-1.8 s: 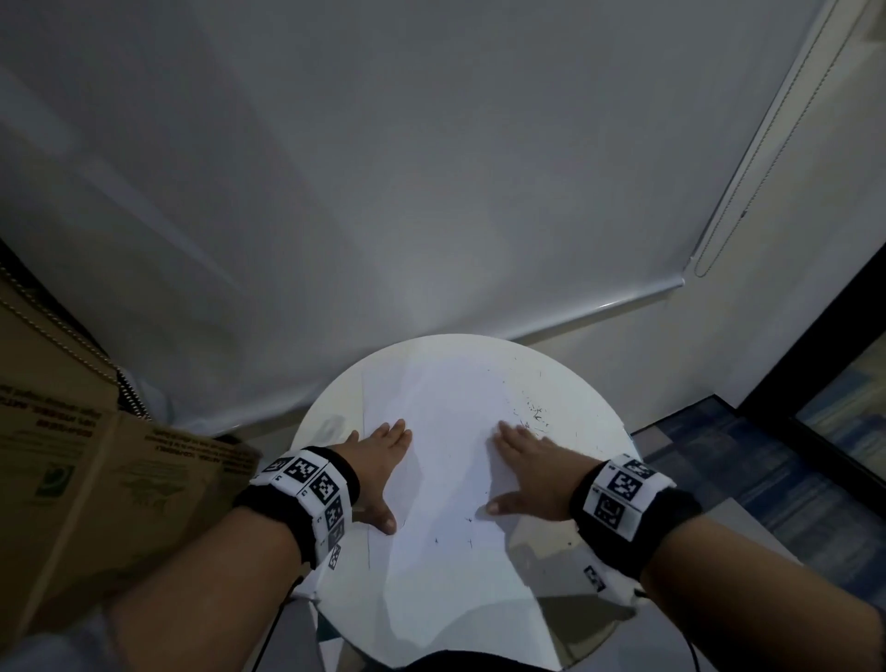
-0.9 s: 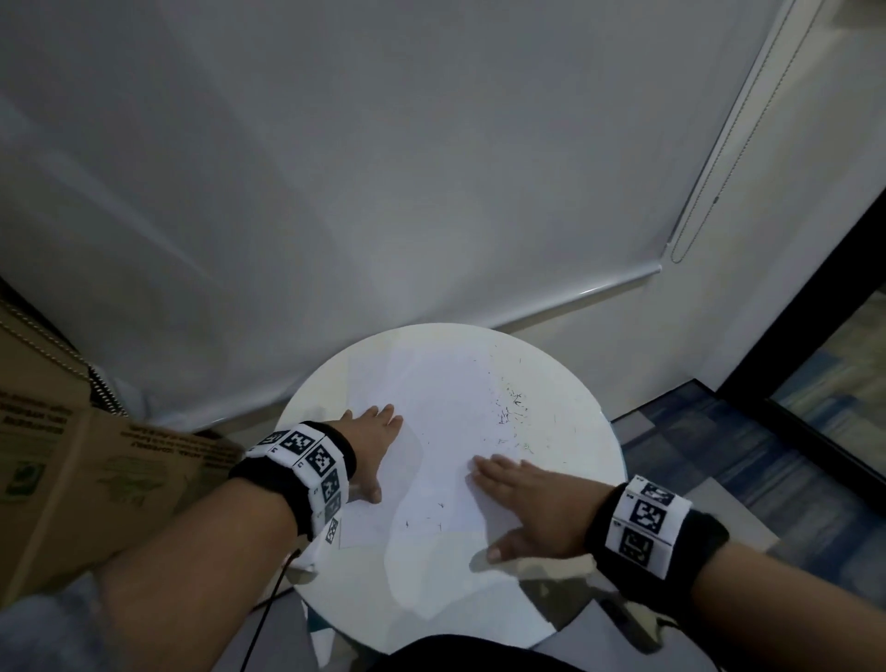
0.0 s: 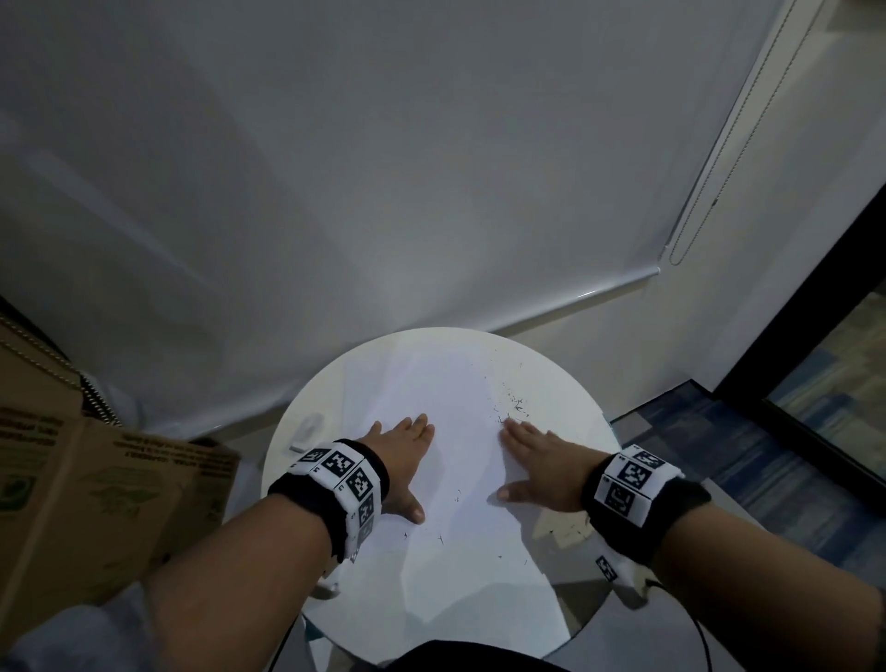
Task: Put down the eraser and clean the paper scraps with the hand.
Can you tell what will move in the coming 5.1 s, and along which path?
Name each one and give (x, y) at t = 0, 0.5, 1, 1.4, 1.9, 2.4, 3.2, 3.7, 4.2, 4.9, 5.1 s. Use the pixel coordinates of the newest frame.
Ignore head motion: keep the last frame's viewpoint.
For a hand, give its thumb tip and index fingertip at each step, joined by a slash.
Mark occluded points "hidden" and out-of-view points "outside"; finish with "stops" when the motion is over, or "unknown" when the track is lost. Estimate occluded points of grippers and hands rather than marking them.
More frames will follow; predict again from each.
white sheet of paper: (422, 442) (420, 440) (418, 440) (420, 444) (429, 441) (438, 436) stops
left hand: (422, 513)/(431, 419) (421, 515)/(431, 420) (421, 516)/(431, 420) (418, 514)/(430, 418) (443, 484)/(428, 412) (375, 512)/(390, 421) stops
right hand: (491, 493)/(498, 424) (460, 480)/(467, 417) (449, 482)/(457, 422) (463, 523)/(463, 453) (473, 535)/(472, 463) (453, 546)/(448, 466) (459, 532)/(468, 453) (495, 523)/(511, 451) (452, 597)/(442, 502) (435, 603)/(421, 517) (438, 549)/(450, 462)

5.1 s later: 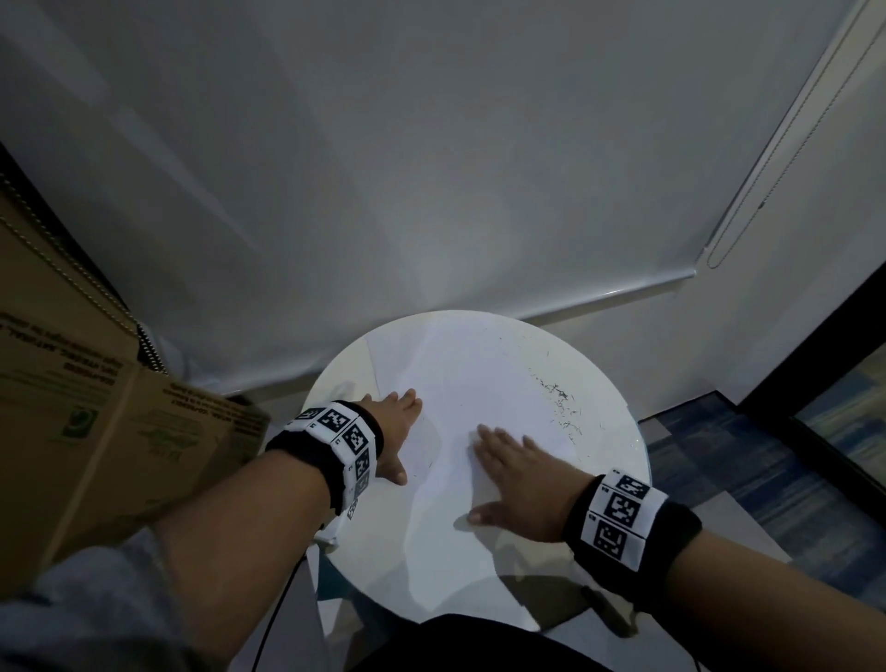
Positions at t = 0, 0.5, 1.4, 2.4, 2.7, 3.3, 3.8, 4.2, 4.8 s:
left hand: (403, 476)/(418, 394) (402, 477)/(417, 394) (405, 478)/(415, 372) (406, 481)/(411, 371) (403, 486)/(410, 372) (404, 485)/(409, 373) (407, 477)/(414, 373) (405, 481)/(413, 375) (452, 412)/(430, 364)
right hand: (459, 514)/(473, 437) (443, 522)/(442, 450) (430, 513)/(423, 443) (397, 475)/(398, 432) (396, 491)/(393, 446) (438, 433)/(456, 388) (460, 443)/(477, 392) (470, 430)/(485, 383) (514, 517)/(517, 439)

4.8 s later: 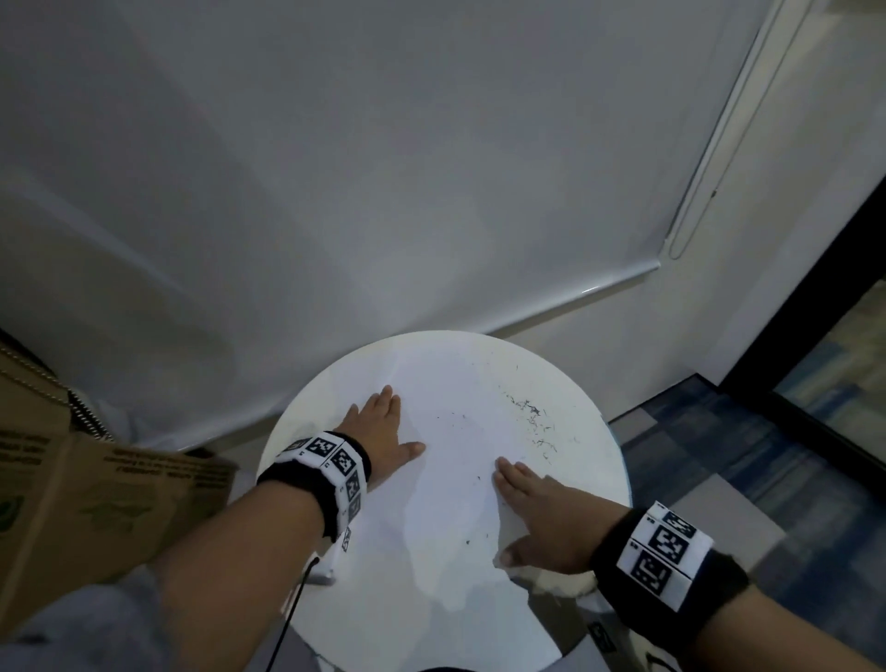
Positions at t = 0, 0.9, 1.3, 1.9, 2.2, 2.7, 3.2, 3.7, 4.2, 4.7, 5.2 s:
white sheet of paper: (426, 436) (425, 436) (427, 437) (420, 440) (422, 439) (419, 441) (404, 441) (417, 437) (423, 436) (422, 438) (437, 438)
left hand: (421, 443)/(395, 394) (458, 449)/(435, 400) (438, 432)/(423, 389) (468, 454)/(480, 408) (411, 465)/(388, 417) (476, 483)/(484, 434) (414, 513)/(400, 423) (414, 517)/(401, 426) (414, 516)/(401, 424) (437, 509)/(411, 426) (434, 479)/(419, 437)
right hand: (492, 554)/(490, 466) (486, 559)/(489, 464) (488, 562)/(491, 465) (485, 564)/(489, 464) (486, 566)/(490, 463) (485, 565)/(491, 462) (445, 581)/(440, 468) (462, 560)/(471, 468) (444, 561)/(449, 474) (483, 512)/(502, 451) (516, 491)/(527, 462)

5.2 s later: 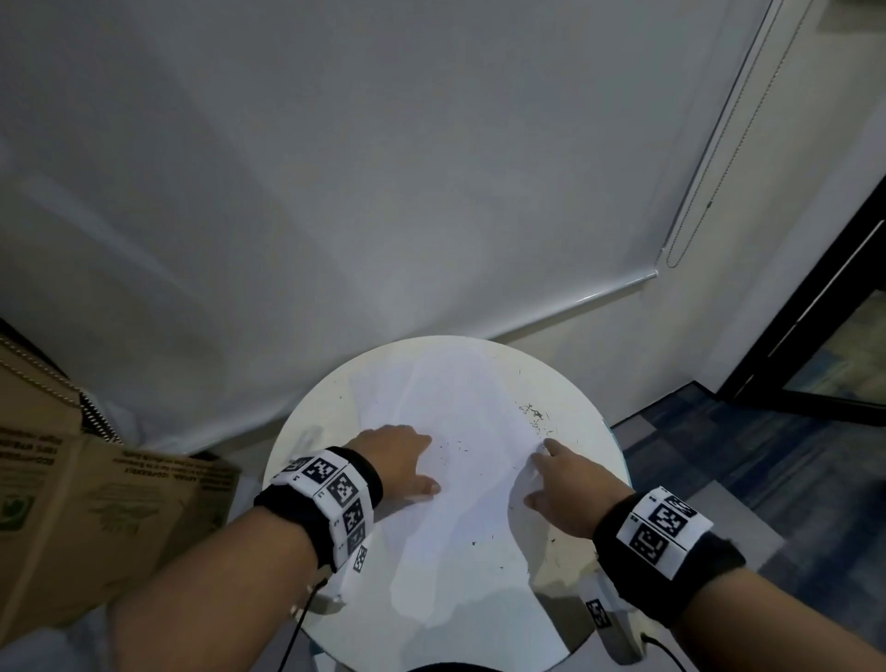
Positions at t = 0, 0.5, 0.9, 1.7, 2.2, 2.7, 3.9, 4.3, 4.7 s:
left hand: (440, 481)/(424, 440) (431, 498)/(417, 423) (402, 443)/(385, 402) (398, 465)/(384, 400) (397, 465)/(384, 399) (388, 463)/(382, 398) (429, 518)/(429, 427) stops
right hand: (521, 492)/(531, 465) (477, 496)/(493, 438) (516, 486)/(553, 443) (446, 514)/(463, 434) (457, 487)/(480, 418) (459, 522)/(475, 437) (476, 547)/(476, 464) (476, 576)/(473, 484) (470, 576)/(472, 489)

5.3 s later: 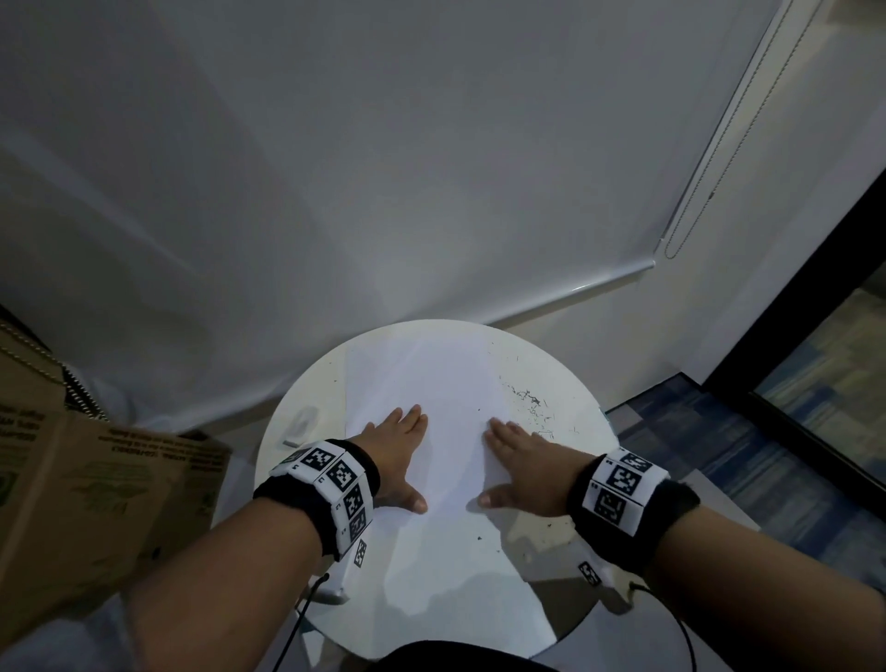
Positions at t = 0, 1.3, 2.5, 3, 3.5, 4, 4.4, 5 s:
white sheet of paper: (424, 427) (424, 427) (419, 434) (426, 440) (419, 442) (425, 443) (432, 444) (415, 455)
left hand: (423, 505)/(424, 412) (407, 511)/(420, 416) (391, 525)/(416, 425) (401, 498)/(406, 422) (365, 444)/(356, 454) (381, 492)/(369, 436) (395, 499)/(362, 441) (405, 512)/(347, 452)
right hand: (469, 501)/(481, 424) (467, 556)/(465, 463) (454, 499)/(461, 432) (458, 537)/(453, 440) (458, 538)/(453, 441) (460, 513)/(454, 440) (492, 510)/(470, 438) (555, 641)/(471, 566)

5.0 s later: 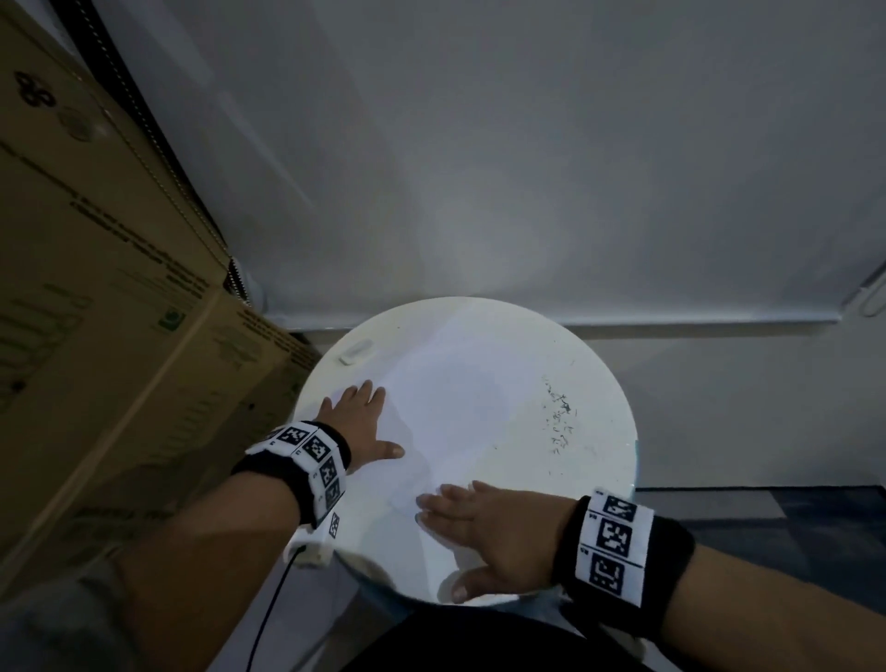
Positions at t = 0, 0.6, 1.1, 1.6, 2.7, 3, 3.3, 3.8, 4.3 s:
white sheet of paper: (431, 409) (405, 421) (415, 435) (412, 440) (380, 443) (382, 438) stops
left hand: (400, 447)/(380, 384) (417, 462)/(414, 399) (397, 500)/(409, 432) (391, 497)/(398, 412) (342, 482)/(377, 390) (342, 478)/(378, 389) stops
right hand: (441, 592)/(419, 508) (483, 599)/(448, 510) (494, 478)/(504, 416) (473, 464)/(486, 401) (375, 457)/(405, 393) (386, 437)/(425, 377) (438, 412)/(481, 363) (404, 392)/(432, 352) (398, 389)/(433, 351)

